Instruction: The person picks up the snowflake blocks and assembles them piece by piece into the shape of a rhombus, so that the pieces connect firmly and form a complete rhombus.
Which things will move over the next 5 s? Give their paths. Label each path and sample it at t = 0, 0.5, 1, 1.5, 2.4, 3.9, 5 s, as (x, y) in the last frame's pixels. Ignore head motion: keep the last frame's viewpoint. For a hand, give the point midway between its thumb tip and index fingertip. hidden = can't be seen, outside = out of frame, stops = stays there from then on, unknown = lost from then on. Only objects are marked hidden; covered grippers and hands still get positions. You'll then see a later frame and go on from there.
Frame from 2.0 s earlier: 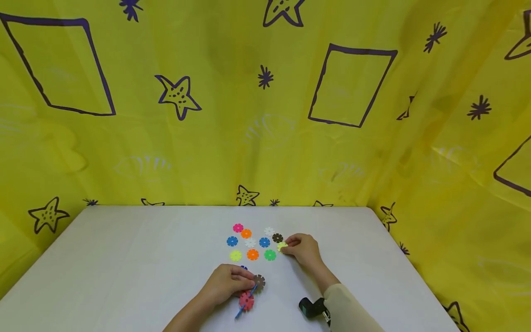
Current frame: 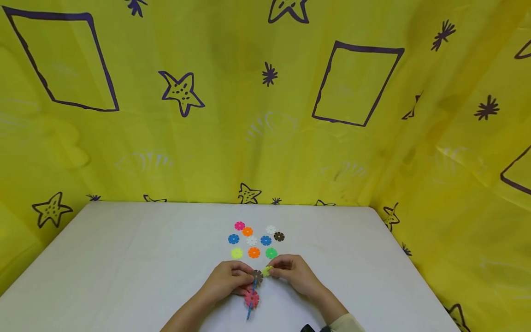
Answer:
chain of linked snowflake blocks: (252, 296) (256, 302) (258, 304) (258, 304) (257, 306) (255, 305) (255, 302)
right hand: (271, 272) (268, 273) (267, 273) (266, 272) (263, 275) (261, 280) (265, 272)

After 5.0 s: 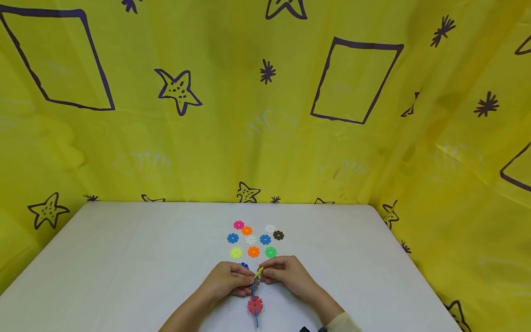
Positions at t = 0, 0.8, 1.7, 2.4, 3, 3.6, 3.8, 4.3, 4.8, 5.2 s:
green snowflake block: (270, 252) (270, 252) (270, 253) (269, 259) (266, 261) (264, 264) stops
right hand: (264, 271) (277, 246) (274, 253) (270, 256) (270, 258) (268, 260) stops

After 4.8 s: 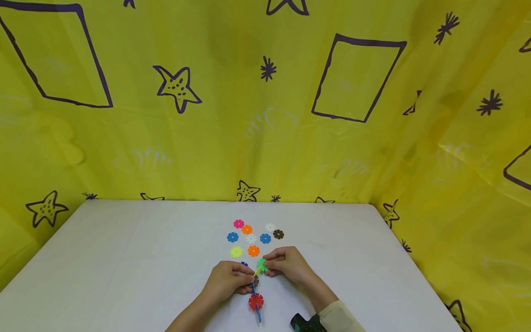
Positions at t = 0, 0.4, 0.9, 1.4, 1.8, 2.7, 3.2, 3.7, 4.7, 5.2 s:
chain of linked snowflake blocks: (256, 298) (256, 297) (255, 298) (253, 304) (252, 306) stops
yellow snowflake block: (258, 271) (257, 271) (256, 272) (251, 280) (250, 282) stops
green snowflake block: (262, 266) (262, 266) (260, 265) (256, 271) (255, 272) stops
right hand: (266, 262) (265, 262) (264, 262) (260, 267) (259, 269) (257, 272) (260, 271) (275, 251) (282, 234) (283, 235)

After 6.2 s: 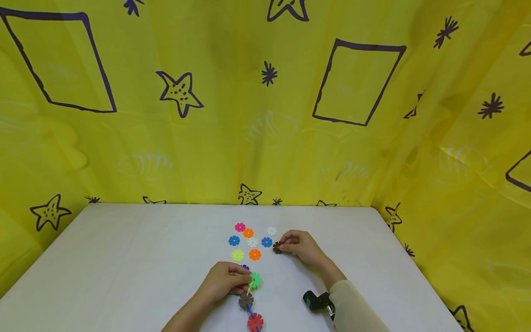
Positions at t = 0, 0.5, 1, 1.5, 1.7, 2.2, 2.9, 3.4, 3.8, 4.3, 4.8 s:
yellow snowflake block: (250, 289) (248, 290) (248, 291) (249, 292) (249, 292) (247, 295) stops
green snowflake block: (256, 279) (255, 281) (255, 282) (255, 283) (255, 284) (255, 286) stops
brown snowflake block: (278, 247) (269, 266) (265, 272) (263, 273) (261, 274) (259, 277) stops
right hand: (284, 247) (274, 264) (269, 270) (268, 271) (266, 271) (264, 274) (262, 277) stops

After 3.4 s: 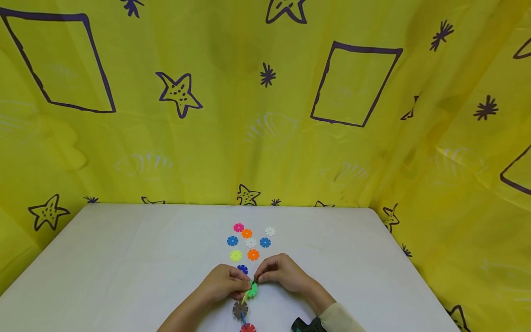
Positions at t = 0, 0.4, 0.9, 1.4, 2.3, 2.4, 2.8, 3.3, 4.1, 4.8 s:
right hand: (259, 280) (257, 280) (257, 280) (258, 277) (262, 267) (265, 260) (277, 226) (275, 226) (275, 231) (277, 231)

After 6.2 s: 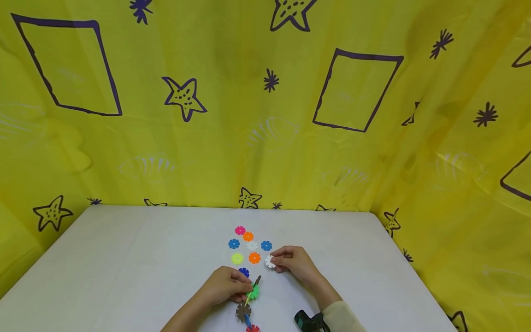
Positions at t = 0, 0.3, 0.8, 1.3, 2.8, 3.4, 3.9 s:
yellow snowflake block: (247, 301) (247, 301) (247, 301) (247, 300) (247, 302) (246, 305) (239, 313)
green snowflake block: (253, 292) (253, 293) (253, 292) (253, 292) (252, 294) (251, 295) (243, 301)
brown snowflake block: (257, 280) (257, 281) (257, 280) (256, 281) (256, 282) (253, 284) (246, 289)
white snowflake block: (270, 262) (268, 265) (265, 268) (262, 272) (260, 275) (258, 276) (251, 280)
right hand: (274, 259) (271, 262) (269, 265) (267, 267) (263, 273) (263, 273) (255, 278)

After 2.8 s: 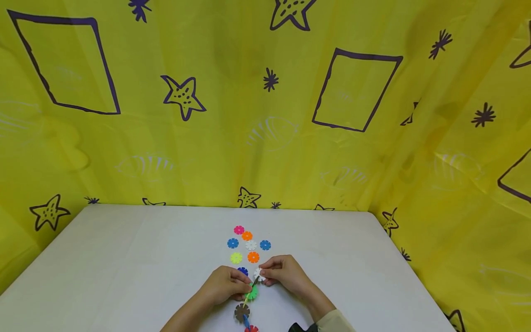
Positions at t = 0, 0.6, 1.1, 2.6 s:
chain of linked snowflake blocks: (244, 317) (242, 318) (237, 321) (210, 311)
yellow snowflake block: (246, 302) (245, 305) (238, 313) (212, 300)
green snowflake block: (251, 293) (250, 294) (242, 301) (215, 289)
brown snowflake block: (255, 281) (252, 283) (245, 289) (219, 276)
white snowflake block: (259, 275) (257, 275) (250, 280) (223, 269)
left hand: (256, 290) (253, 287) (250, 283) (223, 271)
right hand: (262, 272) (262, 272) (254, 277) (245, 272)

